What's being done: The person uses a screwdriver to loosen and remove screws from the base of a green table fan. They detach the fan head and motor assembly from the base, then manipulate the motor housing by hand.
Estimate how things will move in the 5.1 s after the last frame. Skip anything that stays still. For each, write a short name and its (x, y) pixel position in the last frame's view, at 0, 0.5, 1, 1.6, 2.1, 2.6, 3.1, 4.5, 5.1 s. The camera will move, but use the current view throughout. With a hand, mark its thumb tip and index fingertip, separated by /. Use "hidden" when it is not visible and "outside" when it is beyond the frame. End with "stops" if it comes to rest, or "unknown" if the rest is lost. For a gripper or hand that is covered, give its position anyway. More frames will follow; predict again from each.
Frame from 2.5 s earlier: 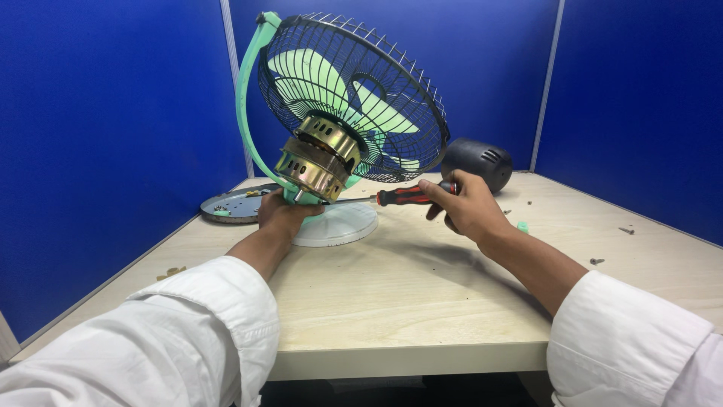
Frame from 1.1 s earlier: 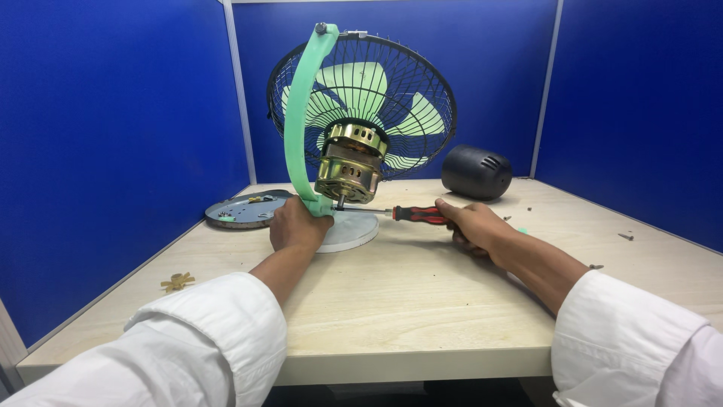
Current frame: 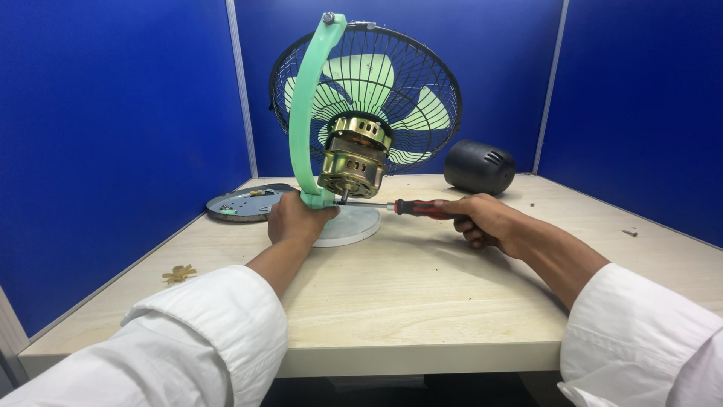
right hand: (439, 194)/(445, 223) (441, 192)/(446, 214) (453, 189)/(449, 214) (451, 189)/(446, 208) (443, 191)/(446, 211) (453, 192)/(445, 200) (445, 187)/(441, 200) (448, 189)/(456, 224) (438, 198)/(448, 219)

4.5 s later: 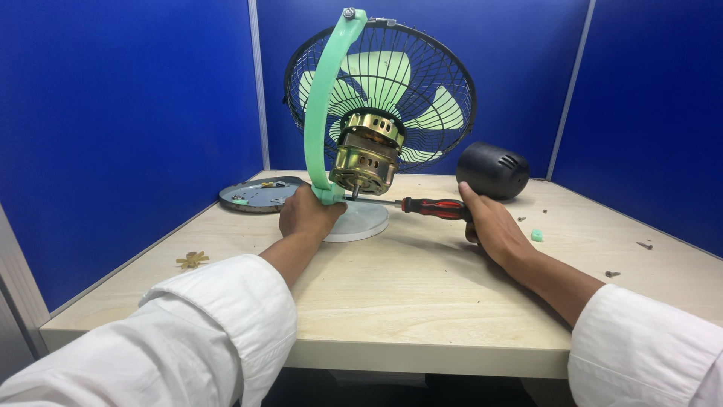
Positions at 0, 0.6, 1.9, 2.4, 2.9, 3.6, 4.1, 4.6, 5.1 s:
right hand: (464, 190)/(469, 226) (453, 199)/(462, 221) (449, 200)/(458, 225) (445, 205)/(455, 215) (461, 199)/(463, 207) (447, 205)/(462, 221) (446, 202)/(466, 239) (444, 203)/(458, 221) (456, 193)/(457, 206)

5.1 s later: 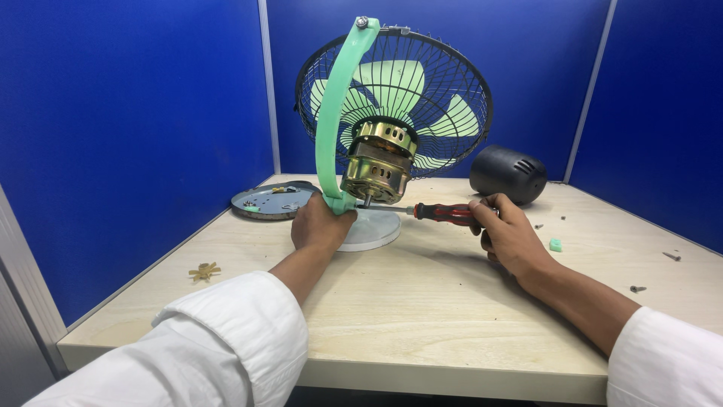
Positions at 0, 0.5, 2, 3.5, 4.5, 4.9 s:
green table fan: (384, 132) (384, 132) (388, 132) (399, 132) stops
red and black screwdriver: (426, 211) (426, 221) (430, 221) (437, 227) stops
right hand: (473, 204)/(474, 216) (453, 234)/(469, 226) (461, 221)/(476, 230) (449, 226)/(461, 233) (446, 239)/(462, 237) (439, 243)/(457, 229)

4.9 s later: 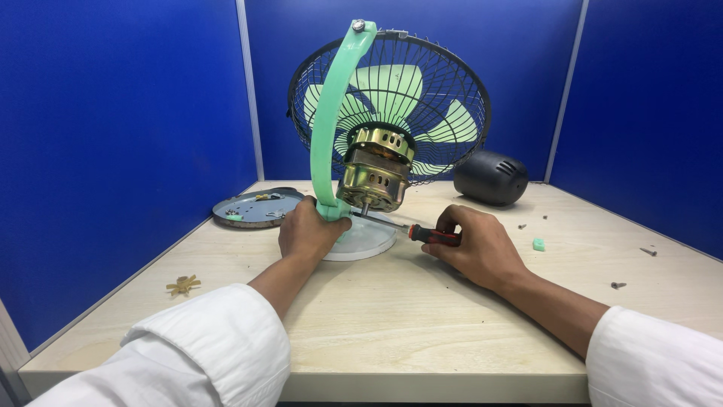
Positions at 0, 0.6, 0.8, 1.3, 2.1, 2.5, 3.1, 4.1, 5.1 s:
right hand: (422, 247)/(440, 232) (425, 243)/(443, 240) (425, 235)/(443, 240) (428, 244)/(445, 244) (426, 245)/(442, 238) (436, 236)/(447, 244) (431, 235)/(445, 245) (434, 241)/(450, 245) (436, 250)/(445, 237)

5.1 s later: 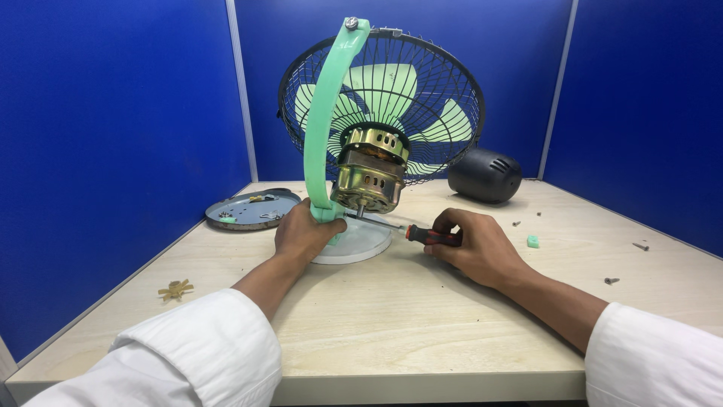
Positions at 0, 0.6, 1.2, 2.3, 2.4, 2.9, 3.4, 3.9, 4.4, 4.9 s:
right hand: (430, 250)/(439, 237) (430, 255)/(440, 233) (455, 226)/(450, 217) (456, 207)/(460, 225) (450, 219)/(455, 224) (422, 251)/(446, 251) (423, 228)/(441, 237) (423, 242)/(438, 243) (424, 236)/(439, 238) (421, 236)/(434, 235)

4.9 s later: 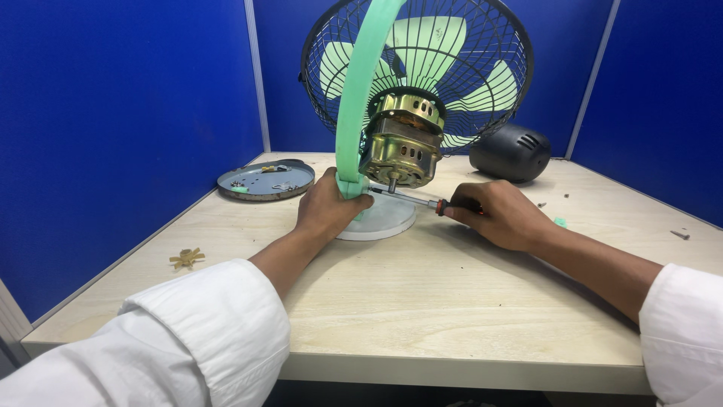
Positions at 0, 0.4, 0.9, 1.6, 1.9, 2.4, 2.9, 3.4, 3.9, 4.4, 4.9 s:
red and black screwdriver: (446, 208) (447, 208) (449, 207) (458, 210) (455, 199) (459, 204) (453, 210) (446, 196) (451, 211) (426, 204) (450, 209)
left hand: (372, 202)/(349, 180) (372, 204)/(348, 182) (378, 208)/(355, 190) (387, 214)/(350, 197) (387, 215)/(350, 196) (387, 215)/(351, 197) (377, 207)/(353, 192) (372, 204)/(350, 196) (371, 204)/(349, 194) (373, 201)/(344, 189) (371, 200)/(346, 187)
right hand: (445, 213)/(457, 213) (438, 220)/(454, 211) (439, 222)/(451, 211) (444, 222)/(465, 216) (451, 205)/(461, 200) (454, 216)/(466, 206) (446, 219)/(453, 223) (451, 210)/(444, 184) (455, 202)/(458, 225) (413, 204)/(424, 213) (450, 223)/(459, 221)

